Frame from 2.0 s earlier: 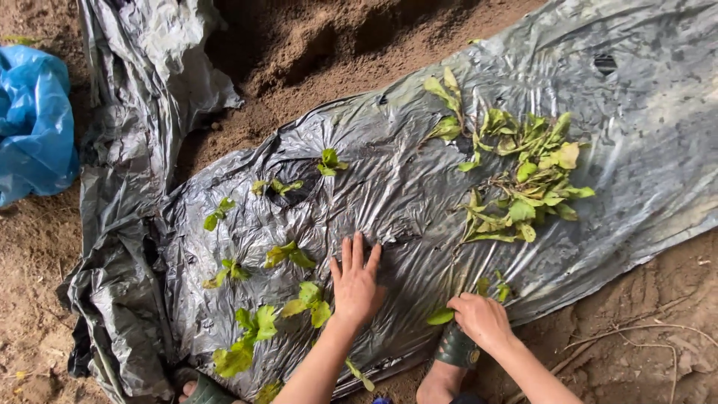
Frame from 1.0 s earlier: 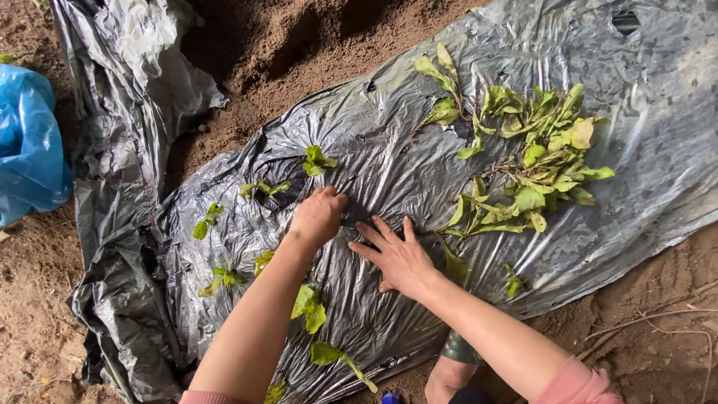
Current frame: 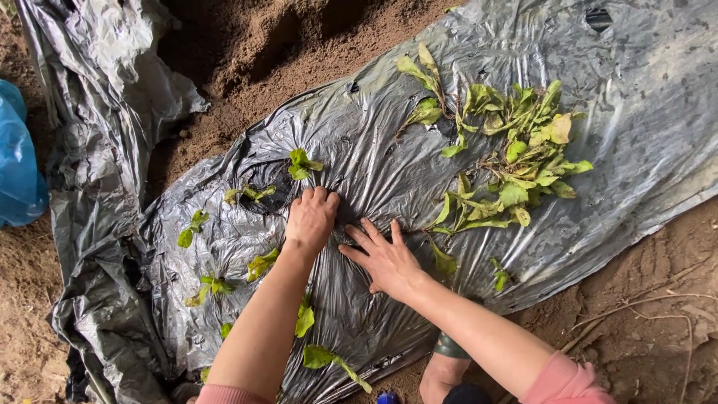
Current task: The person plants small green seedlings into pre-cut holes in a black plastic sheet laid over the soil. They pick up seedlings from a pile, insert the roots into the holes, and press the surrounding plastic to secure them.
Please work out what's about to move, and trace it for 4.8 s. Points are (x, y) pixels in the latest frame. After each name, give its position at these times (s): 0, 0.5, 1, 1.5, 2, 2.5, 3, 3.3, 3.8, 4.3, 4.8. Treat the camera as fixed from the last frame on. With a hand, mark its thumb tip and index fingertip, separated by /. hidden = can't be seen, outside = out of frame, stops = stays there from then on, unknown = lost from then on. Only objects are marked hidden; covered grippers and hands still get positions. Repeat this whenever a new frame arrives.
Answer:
green seedling with two long leaves: (442, 258) (417, 253) (385, 247) (367, 254) (369, 249) (375, 247) (351, 197) (347, 196) (352, 192) (356, 197) (304, 212)
left hand: (329, 212)/(331, 207) (330, 236)/(340, 218) (360, 270)/(363, 267) (372, 281)/(370, 273) (373, 300)/(359, 243) (372, 292)/(341, 234) (359, 290)/(354, 256) (360, 295)/(355, 259) stops
right hand: (376, 292)/(344, 250) (419, 242)/(423, 237) (399, 263)/(396, 255) (369, 270)/(370, 269) (362, 277)/(370, 277) (359, 269)/(360, 260) (337, 215)/(344, 216) (331, 211)/(338, 218) (337, 205)/(341, 211) (349, 217)/(353, 217) (326, 236)/(318, 226)

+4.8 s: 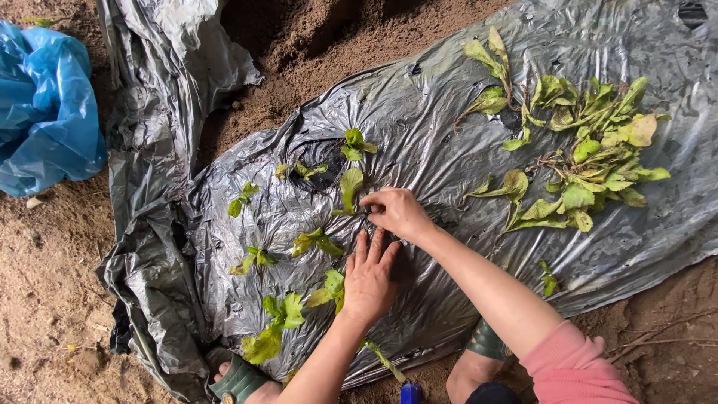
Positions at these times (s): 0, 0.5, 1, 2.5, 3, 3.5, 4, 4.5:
green seedling with two long leaves: (351, 193) (356, 174) (364, 187) (368, 197) (378, 199) stops
left hand: (394, 287)/(397, 246) (396, 287)/(397, 247) (389, 286)/(397, 246) (391, 285)/(397, 243) (383, 258)/(385, 250) (382, 257)/(384, 256) (390, 267)/(388, 256) (390, 263)/(388, 251)
right hand: (369, 220)/(363, 209) (365, 207)/(374, 208) (370, 205)/(382, 210) (378, 214)/(376, 193) (423, 273)/(413, 252) (428, 312)/(414, 269) stops

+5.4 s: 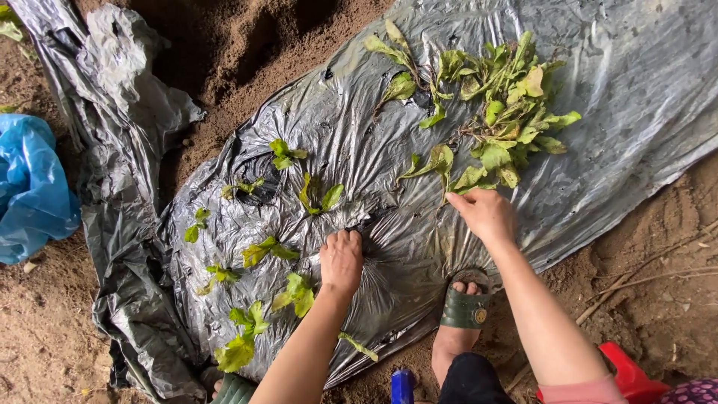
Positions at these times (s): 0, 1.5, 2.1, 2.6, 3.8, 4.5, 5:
seedling with broad pale green leaves: (448, 180) (364, 248) (378, 248) (364, 274) (355, 275) (340, 276) (348, 269)
left hand: (350, 252)/(352, 247) (372, 282)/(371, 282) (359, 299)/(358, 267) (354, 305)/(360, 269) (354, 304)/(361, 280) (357, 304)/(360, 285) (360, 310)/(364, 277)
right hand: (448, 202)/(458, 213) (370, 269)/(371, 250) (367, 261)/(368, 257) (360, 268)/(364, 273) (349, 267)/(358, 267) (367, 255)/(366, 268) (384, 263)/(366, 239)

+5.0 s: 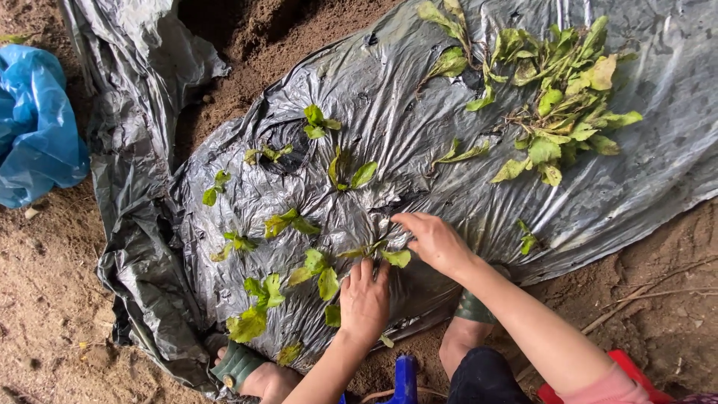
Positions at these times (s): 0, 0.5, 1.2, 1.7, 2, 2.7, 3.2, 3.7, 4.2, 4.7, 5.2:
seedling with broad pale green leaves: (377, 254) (377, 254) (367, 236) (379, 258) (372, 261) (410, 235) stops
tiny green seedling: (526, 239) (526, 239) (526, 239) (526, 239) (526, 239) (526, 239) (526, 239) (526, 239) (526, 239) (528, 245) (425, 292)
left hand: (377, 293)/(384, 260) (368, 275)/(381, 272) (370, 295)/(380, 287) (367, 294)/(379, 284) (361, 293)/(379, 281) (393, 292)/(397, 280) (396, 291)/(397, 277) (398, 285)/(400, 276) (399, 281)/(400, 276) (397, 284)/(399, 278) (390, 284)/(398, 282)
right hand: (408, 248)/(392, 222) (417, 285)/(417, 277) (380, 236)/(372, 239) (377, 238)/(390, 245) (394, 239)/(376, 244) (418, 293)/(418, 281) (420, 283)/(418, 279) (418, 284)/(420, 282) (436, 295)/(431, 286) (523, 251)/(526, 242) (417, 292)/(409, 284)

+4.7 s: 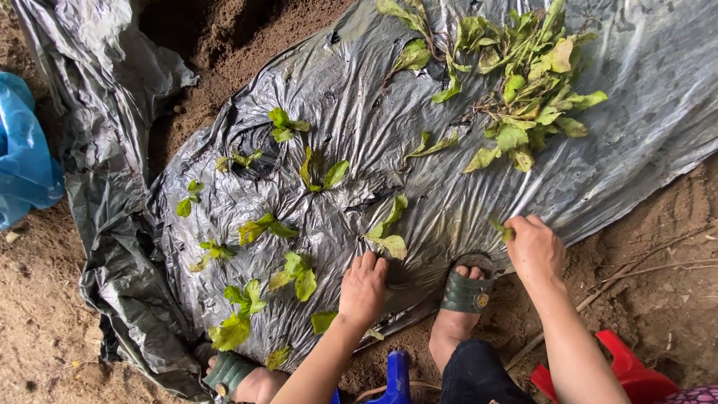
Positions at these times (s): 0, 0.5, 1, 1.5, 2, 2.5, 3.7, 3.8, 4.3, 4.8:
seedling with broad pale green leaves: (387, 230) (387, 230) (387, 230) (387, 230) (387, 230) (387, 230) (343, 224) (334, 235) (348, 246) (368, 237)
tiny green seedling: (505, 231) (405, 285) (389, 300) (388, 300) (384, 302) (388, 300) stops
left hand: (379, 279)/(382, 273) (374, 280)/(381, 277) (386, 285)/(385, 275) (381, 289)/(384, 274) (380, 285)/(385, 274) (383, 286)/(382, 274) (348, 245)/(356, 241) (340, 257)/(352, 243) (361, 261)/(367, 260) (362, 268)/(368, 273)
right hand: (503, 237)/(505, 228) (399, 285)/(391, 279) (391, 292)/(395, 297) (390, 290)/(393, 294) (390, 287)/(390, 290) (389, 287)/(392, 290) (546, 259)/(567, 249) (548, 260)/(562, 250) (552, 260)/(559, 253) (393, 254)/(381, 243)

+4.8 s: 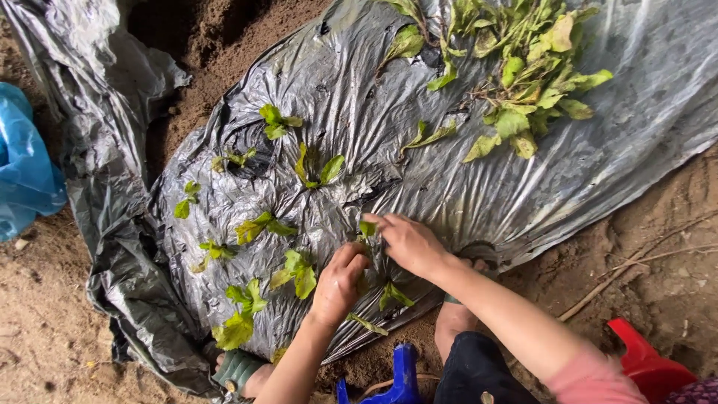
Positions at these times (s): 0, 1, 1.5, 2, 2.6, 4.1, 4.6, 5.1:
seedling with broad pale green leaves: (366, 232) (353, 259) (353, 261) (348, 253) (359, 247) stops
slender wilted seedling: (429, 136) (429, 136) (429, 136) (429, 136) (429, 136) (429, 136) (429, 136) (410, 128)
left hand: (361, 265)/(367, 269) (346, 263)/(350, 256) (348, 267)/(351, 261) (343, 263)/(343, 254) (340, 256)/(325, 225) (337, 246)/(328, 225) (325, 197)/(319, 179) (308, 88)/(311, 80)
right hand: (392, 249)/(378, 238) (358, 238)/(361, 244) (356, 241)/(364, 249) (359, 237)/(365, 246) (576, 248)/(592, 238) (395, 246)/(386, 228) (428, 164)/(422, 148) (416, 163)/(414, 151)

